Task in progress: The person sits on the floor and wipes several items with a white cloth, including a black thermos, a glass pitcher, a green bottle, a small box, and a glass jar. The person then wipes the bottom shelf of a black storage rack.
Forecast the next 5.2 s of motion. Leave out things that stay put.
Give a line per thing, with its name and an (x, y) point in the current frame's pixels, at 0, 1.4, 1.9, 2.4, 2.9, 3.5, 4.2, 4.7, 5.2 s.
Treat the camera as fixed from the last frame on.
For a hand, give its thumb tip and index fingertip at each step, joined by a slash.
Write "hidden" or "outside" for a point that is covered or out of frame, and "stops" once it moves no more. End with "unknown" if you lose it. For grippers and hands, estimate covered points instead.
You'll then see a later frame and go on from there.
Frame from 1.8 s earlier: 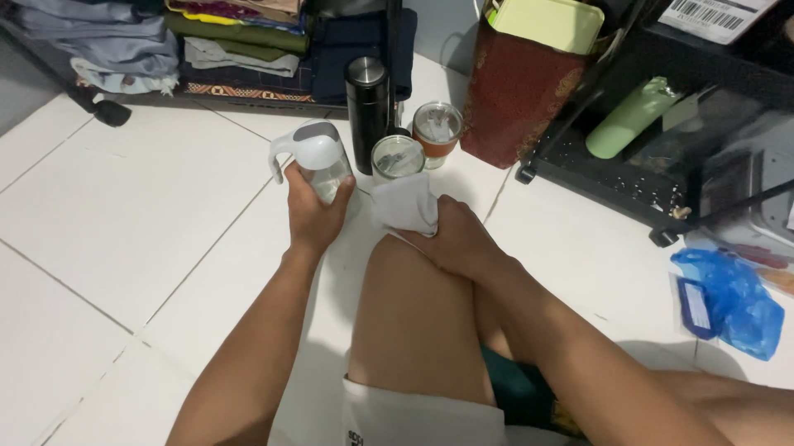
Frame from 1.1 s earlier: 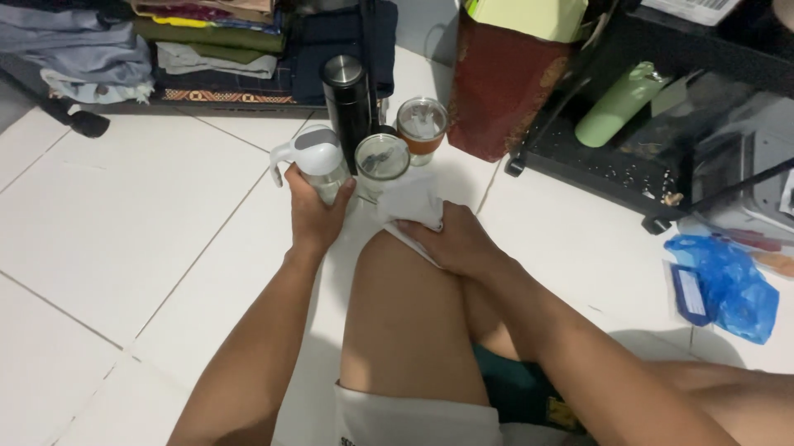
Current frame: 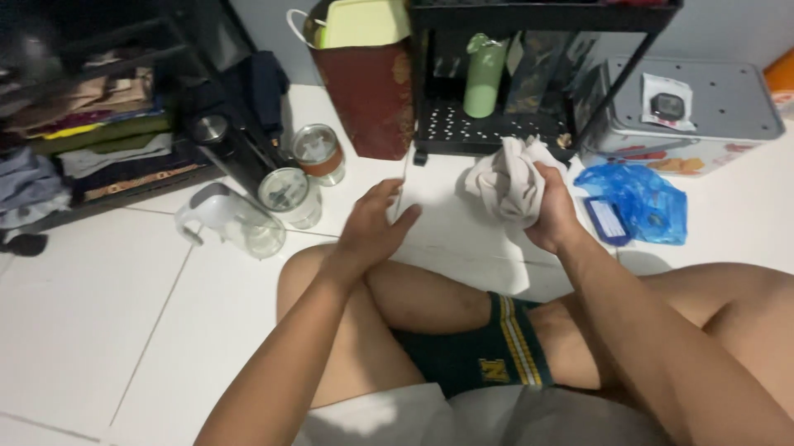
white cloth: (509, 181) (550, 168) (478, 230) (485, 232) (483, 214) (535, 189) (472, 242) (466, 242) (463, 239)
green bottle: (483, 77) (479, 131) (451, 202) (447, 215) (440, 212) (490, 250) (372, 154) (361, 145) (363, 142)
left hand: (418, 208)/(402, 183) (505, 137)/(456, 115) (458, 185)/(456, 190) (473, 183)/(451, 190) (417, 173)/(430, 185) (521, 204)/(500, 201) (395, 150)/(350, 141) (383, 143)/(344, 136) (381, 140)/(341, 134)
right hand: (530, 158)/(500, 167) (524, 140)/(548, 162) (463, 252)/(484, 229) (461, 234)/(475, 248) (470, 233)/(476, 234) (509, 209)/(511, 204) (456, 238)/(489, 245) (451, 244)/(474, 251) (453, 242)/(471, 250)

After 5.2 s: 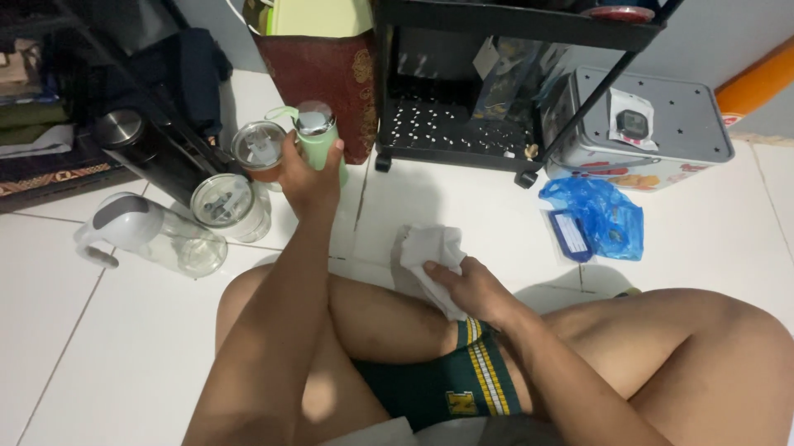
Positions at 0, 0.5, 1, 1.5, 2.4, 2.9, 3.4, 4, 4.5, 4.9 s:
white cloth: (432, 258) (433, 259) (433, 261) (428, 250) (436, 262) (430, 254) (432, 250) (516, 181) (509, 171) (508, 174)
glass tumbler with brown sleeve: (261, 151) (261, 151) (266, 147) (252, 115) (252, 102) stops
glass tumbler with white sleeve: (231, 207) (231, 207) (231, 207) (231, 207) (232, 204) (261, 160) (266, 146) stops
left hand: (340, 141)/(294, 132) (305, 183)/(295, 215) (293, 154)/(264, 174) (291, 130)/(251, 142) (266, 191)/(268, 228) (286, 173)/(262, 195) (298, 171)/(274, 183) (483, 117)/(442, 77) (531, 68)/(488, 73) (509, 82)/(474, 78)
right hand: (421, 263)/(439, 268) (420, 266)/(446, 268) (419, 264)/(450, 267) (415, 255)/(425, 261) (415, 265)/(447, 270) (411, 260)/(444, 267) (418, 253)/(440, 268) (522, 154)/(540, 193) (525, 136)/(533, 184) (521, 138)/(524, 185)

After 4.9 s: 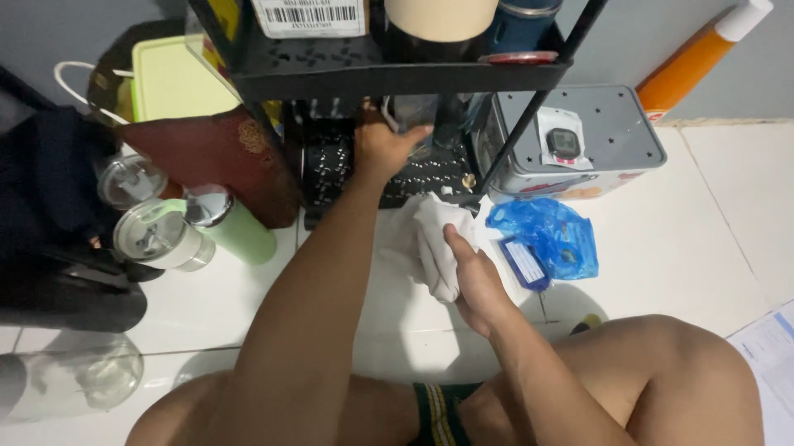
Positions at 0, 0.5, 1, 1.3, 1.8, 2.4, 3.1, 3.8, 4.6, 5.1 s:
white cloth: (437, 243) (449, 264) (435, 333) (411, 374) (429, 325) (415, 330) (432, 318) (441, 310) (412, 353) (410, 342)
blue gift box with yellow bow print: (412, 121) (415, 197) (370, 286) (349, 306) (351, 304) (345, 311) (395, 282) (351, 265) (288, 269) (151, 293)
left hand: (428, 120)/(391, 118) (406, 201)/(382, 164) (392, 300)/(351, 260) (361, 315)/(340, 291) (347, 312)/(327, 292) (335, 325)/(320, 291) (387, 317)/(367, 285) (358, 312)/(337, 281) (315, 309)/(269, 295) (182, 336)/(106, 334)
right hand: (439, 211)/(459, 244) (456, 251)/(488, 272) (414, 311)/(423, 302) (361, 374)/(412, 344) (425, 328)/(437, 319) (403, 340)/(409, 336) (389, 341)/(412, 323) (443, 292)/(422, 294) (418, 336)/(427, 334) (413, 326)/(426, 324)

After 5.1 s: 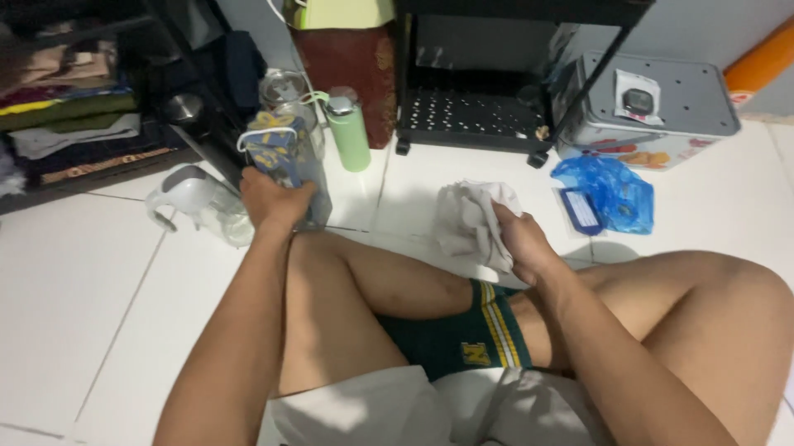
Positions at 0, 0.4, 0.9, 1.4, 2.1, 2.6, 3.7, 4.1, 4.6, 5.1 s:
white cloth: (478, 221) (479, 221) (481, 213) (516, 176) (535, 163) (529, 154) (472, 187) (456, 195) (485, 185) (495, 181)
blue gift box with yellow bow print: (285, 167) (277, 162) (271, 167) stops
clear glass bottle with metal cap: (533, 97) (533, 97) (533, 97) (533, 97) (533, 97) (544, 70) (440, 175) (432, 183) (463, 215) (470, 220)
left hand: (312, 186)/(266, 173) (302, 182)/(249, 176) (319, 197)/(273, 204) (414, 246)/(392, 229) (537, 90)/(509, 65) (570, 73)/(525, 43) (458, 150)/(438, 154) (423, 145)/(437, 154) (460, 158)/(473, 179) (475, 170)/(486, 180)
right hand: (486, 198)/(491, 217) (489, 200)/(487, 217) (505, 189)/(501, 208) (526, 188)/(533, 196) (539, 158)/(543, 172) (535, 147)/(528, 159) (456, 221)/(467, 162) (452, 228)/(457, 185) (474, 181)/(479, 186) (477, 189)/(478, 187)

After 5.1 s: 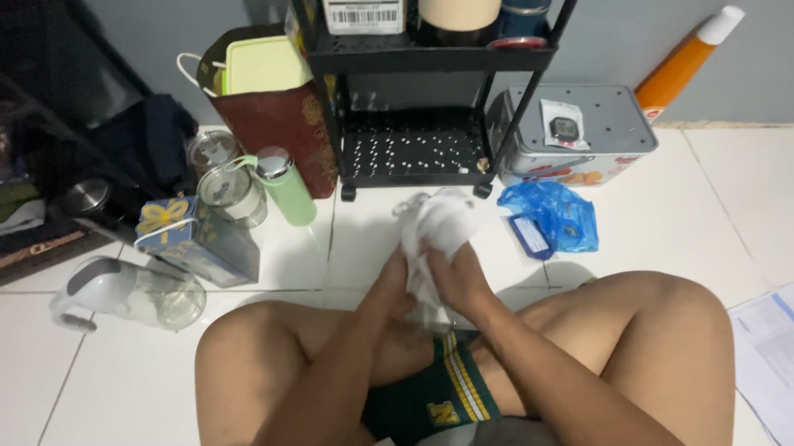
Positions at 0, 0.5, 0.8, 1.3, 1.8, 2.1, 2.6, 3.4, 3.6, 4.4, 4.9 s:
white cloth: (439, 230) (396, 251) (437, 225) (412, 245) (416, 228) (410, 241) (416, 223) (419, 251) (436, 219) (459, 237) (472, 252)
clear glass bottle with metal cap: (424, 263) (388, 245) (423, 268) (398, 239) (401, 238) (402, 234) (404, 249) (384, 227) (428, 269) (424, 265) (427, 250)
left hand: (417, 222)/(432, 225) (376, 211)/(401, 211) (404, 218)/(426, 232) (367, 215)/(393, 219) (389, 211)/(405, 217) (396, 207)/(404, 216) (394, 202)/(387, 213) (375, 208)/(363, 211) (408, 223)/(400, 218) (448, 274)/(431, 236) (448, 267)/(408, 226)
right hand: (421, 243)/(423, 237) (404, 283)/(403, 277) (418, 255)/(420, 222) (420, 268)/(411, 245) (424, 244)/(430, 218) (405, 271)/(402, 225) (420, 237)/(423, 236) (415, 263)/(427, 277) (428, 243)/(431, 217) (460, 224)/(480, 231) (464, 241)/(454, 257)

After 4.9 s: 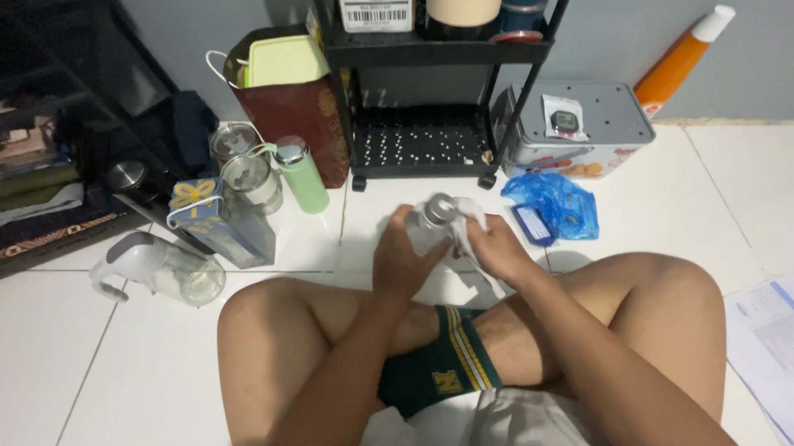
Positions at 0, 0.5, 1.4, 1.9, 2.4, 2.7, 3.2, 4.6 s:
white cloth: (470, 232) (440, 252) (435, 250) (440, 249) (439, 245) (440, 247) (446, 247) (455, 226)
clear glass bottle with metal cap: (428, 225) (296, 191) (294, 197) (271, 201) (277, 204) stops
small round red lid: (516, 36) hidden hidden hidden hidden hidden hidden (433, 239)
left hand: (449, 247)/(412, 209) (330, 190)/(279, 190) (320, 191)/(270, 198) (298, 208)/(253, 218) (331, 211)/(276, 228) (478, 96)/(448, 52) (486, 47)/(488, 56) (427, 230)/(431, 230)
right hand: (463, 220)/(454, 237) (438, 255)/(449, 263) (438, 250)/(445, 256) (440, 249)/(447, 259) (439, 241)/(443, 256) (431, 250)/(451, 257) (437, 250)/(458, 259) (450, 221)/(447, 231)

